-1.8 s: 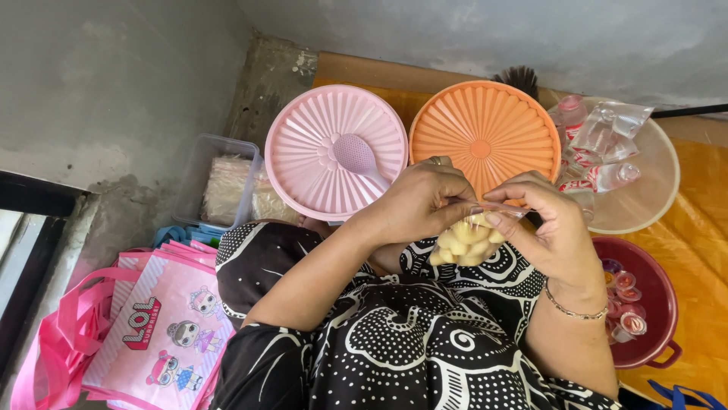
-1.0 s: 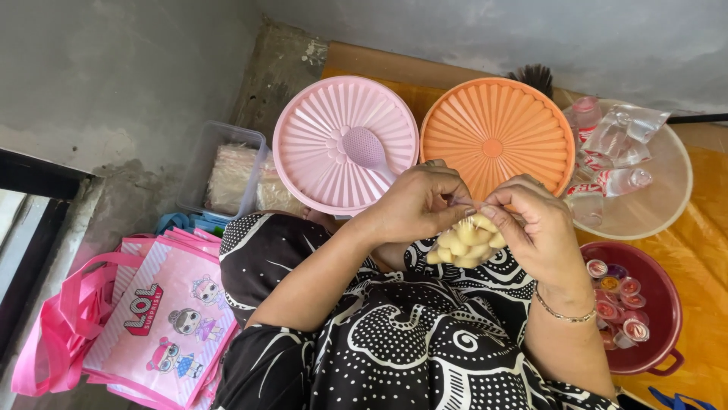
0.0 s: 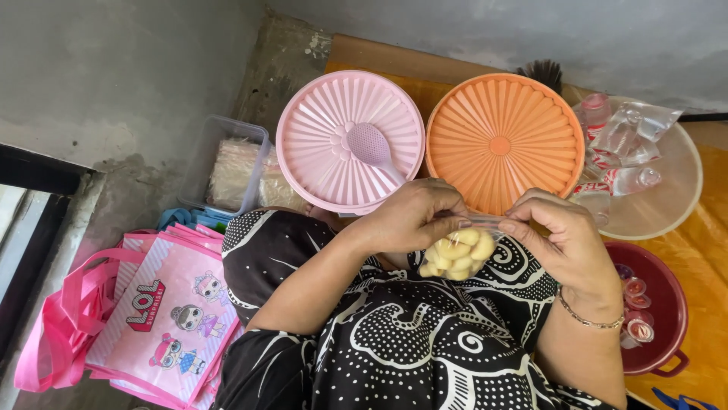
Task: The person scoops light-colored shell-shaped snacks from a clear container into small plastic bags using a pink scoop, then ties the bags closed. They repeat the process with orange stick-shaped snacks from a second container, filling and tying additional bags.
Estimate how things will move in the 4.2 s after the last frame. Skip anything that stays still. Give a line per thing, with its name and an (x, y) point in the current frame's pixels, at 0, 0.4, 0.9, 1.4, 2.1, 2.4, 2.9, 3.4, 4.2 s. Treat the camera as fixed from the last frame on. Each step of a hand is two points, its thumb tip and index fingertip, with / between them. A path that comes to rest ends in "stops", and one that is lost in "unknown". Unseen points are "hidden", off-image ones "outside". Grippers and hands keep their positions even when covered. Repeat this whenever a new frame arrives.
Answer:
small plastic bag of pale shell-shaped snacks: (460, 249) (463, 242) (461, 227) (454, 234) (455, 235) (456, 222) (450, 219) (388, 169) (313, 138)
left hand: (464, 223)/(462, 224) (466, 221)/(451, 224) (474, 253)/(482, 223) (469, 255)/(468, 236) (468, 253)/(467, 237) (469, 232)/(473, 205) (456, 222)/(460, 198) (390, 161)/(385, 143) (300, 130)/(257, 117)
right hand: (501, 226)/(506, 230) (494, 218)/(494, 222) (475, 214)/(480, 193) (451, 216)/(460, 204) (453, 199)/(457, 205) (468, 200)/(472, 206) (474, 195)/(482, 209) (511, 177)/(492, 205) (497, 182)/(490, 194)

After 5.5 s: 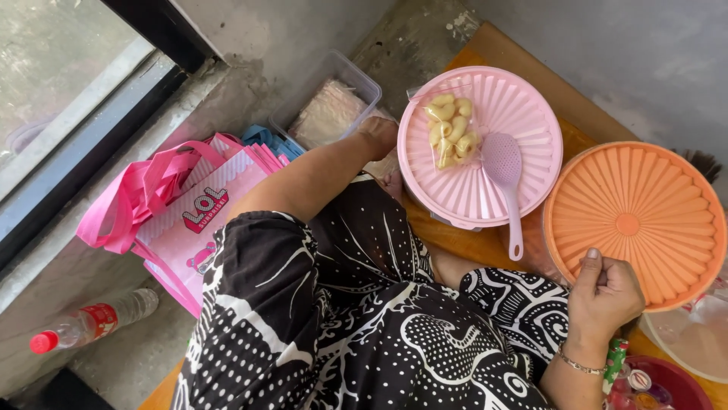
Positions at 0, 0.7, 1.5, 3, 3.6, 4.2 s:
small clear zip bag for orange stick snacks: hidden hidden (498, 200) (529, 313) (520, 304) (513, 304)
round orange ribbed lid: (631, 224) (632, 224) (651, 232) stops
left hand: (380, 144)/(390, 142) (368, 137)/(378, 143) (503, 222)/(489, 235) (542, 314)/(538, 317) (531, 326)/(522, 307) (508, 318)/(492, 306)
right hand: (598, 249)/(586, 265) (591, 248)/(586, 271) (589, 276)/(588, 279) (558, 303)/(565, 299) (546, 299)/(554, 302) (564, 304)/(563, 306)

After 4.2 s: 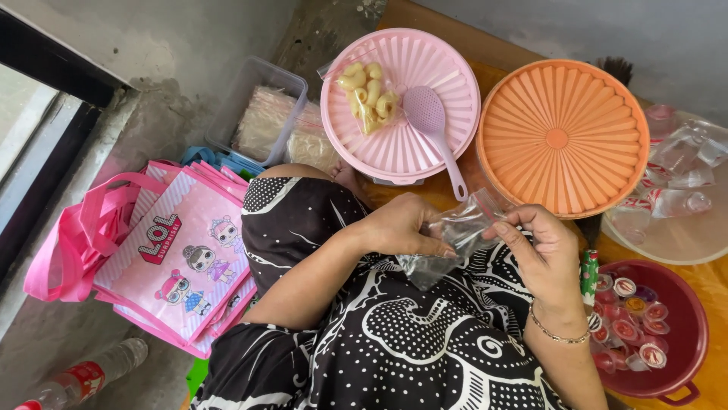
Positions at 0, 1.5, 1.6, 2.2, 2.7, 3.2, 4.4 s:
small clear zip bag for orange stick snacks: (452, 238) (368, 186) (357, 184) (359, 181) (362, 181) (378, 192) (389, 194)
pink plastic scoop: (431, 124) (429, 118) (427, 119) (506, 170) (510, 180) (508, 180) (642, 183)
round orange ribbed lid: (560, 138) (560, 138) (560, 138) (560, 138) (558, 143) (561, 143) (643, 289)
left hand: (451, 253)/(436, 246) (392, 190)/(367, 146) (382, 184)/(353, 140) (388, 179)/(358, 141) (388, 179)/(362, 144) (404, 188)/(380, 152) (414, 192)/(395, 160)
right hand: (495, 224)/(495, 226) (446, 152)/(451, 139) (446, 153)/(453, 142) (507, 197)/(523, 202) (510, 208)/(522, 209) (515, 208)/(533, 215) (641, 215)/(645, 209)

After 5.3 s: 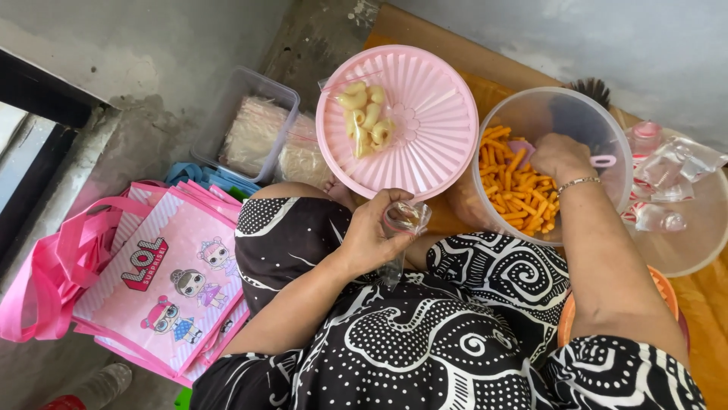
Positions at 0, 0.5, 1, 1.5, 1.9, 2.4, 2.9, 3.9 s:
small clear zip bag for orange stick snacks: (402, 224) (402, 226) (410, 224) (496, 180) (593, 136) (565, 147) (548, 145) (531, 133)
pink plastic scoop: (526, 154) (511, 180) (523, 187) (553, 157) (609, 156) (620, 133) (603, 131) (580, 166)
left hand: (420, 233)/(411, 198) (419, 233)/(412, 198) (427, 234)/(421, 193) (502, 204)/(499, 138) (603, 164)/(606, 92) (573, 167)/(564, 95) (560, 159)/(553, 104) (544, 140)/(521, 94)
right hand: (532, 154)/(536, 155) (522, 192)/(518, 193) (529, 186)/(507, 178) (574, 158)/(558, 162) (618, 158)/(603, 161) (653, 138)/(645, 127) (632, 150)/(630, 137) (526, 163)/(530, 161)

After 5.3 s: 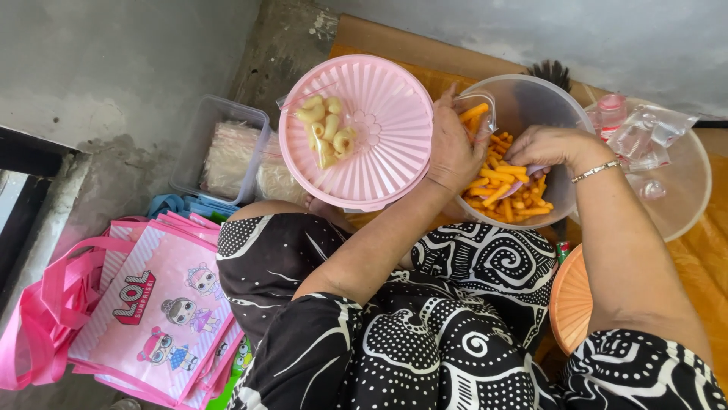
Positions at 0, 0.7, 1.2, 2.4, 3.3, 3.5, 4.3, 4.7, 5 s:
small clear zip bag for orange stick snacks: (474, 117) (484, 125) (497, 129) (493, 129) (489, 138) (490, 134) (541, 137) (514, 171) (508, 182)
pink plastic scoop: (512, 180) (528, 117) (528, 108) (518, 110) (519, 132) (508, 136) (577, 145) (579, 158) (605, 157)
left hand: (486, 118)/(449, 80) (498, 136)/(469, 90) (500, 147)/(491, 98) (504, 141)/(468, 87) (501, 151)/(473, 85) (497, 154)/(473, 86) (503, 130)/(471, 89) (521, 157)/(518, 120) (496, 204)/(520, 176)
right hand: (514, 168)/(509, 173) (554, 106)/(536, 108) (549, 101)/(556, 109) (549, 119)/(538, 104) (496, 145)/(521, 136) (496, 150)/(511, 145) (566, 152)/(570, 150) (555, 170)/(551, 173) (559, 168)/(560, 144)

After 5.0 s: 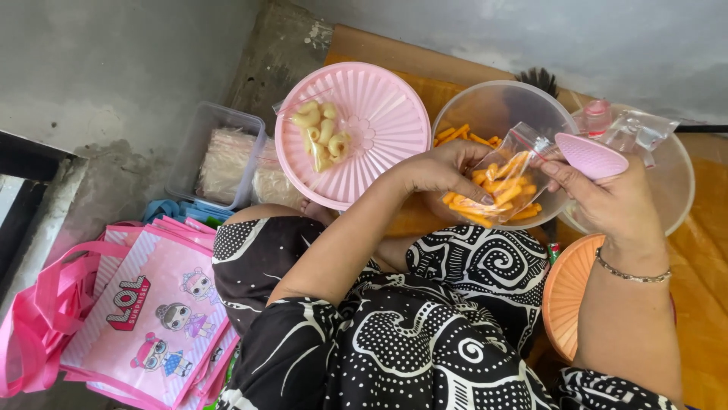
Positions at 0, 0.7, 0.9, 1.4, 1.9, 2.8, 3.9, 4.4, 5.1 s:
small clear zip bag for orange stick snacks: (500, 182) (485, 187) (475, 152) (451, 124) (439, 126) (429, 127) (515, 147) (508, 149) (497, 164)
pink plastic scoop: (593, 157) (573, 166) (579, 118) (508, 120) (532, 159) (490, 167) (585, 97) (563, 119) (550, 134)
left hand: (489, 203)/(512, 177) (478, 222)/(491, 193) (464, 189)/(472, 149) (455, 160)/(451, 114) (441, 151)/(437, 110) (453, 177)/(441, 125) (509, 181)/(514, 140) (510, 179)/(521, 144) (503, 179)/(515, 144)
right hand: (550, 168)/(550, 145) (532, 164)/(533, 149) (545, 140)/(549, 135) (515, 125)/(519, 122) (482, 164)/(484, 165) (484, 159)/(476, 163) (610, 98)/(599, 103) (581, 115)/(570, 113) (575, 129)/(554, 136)

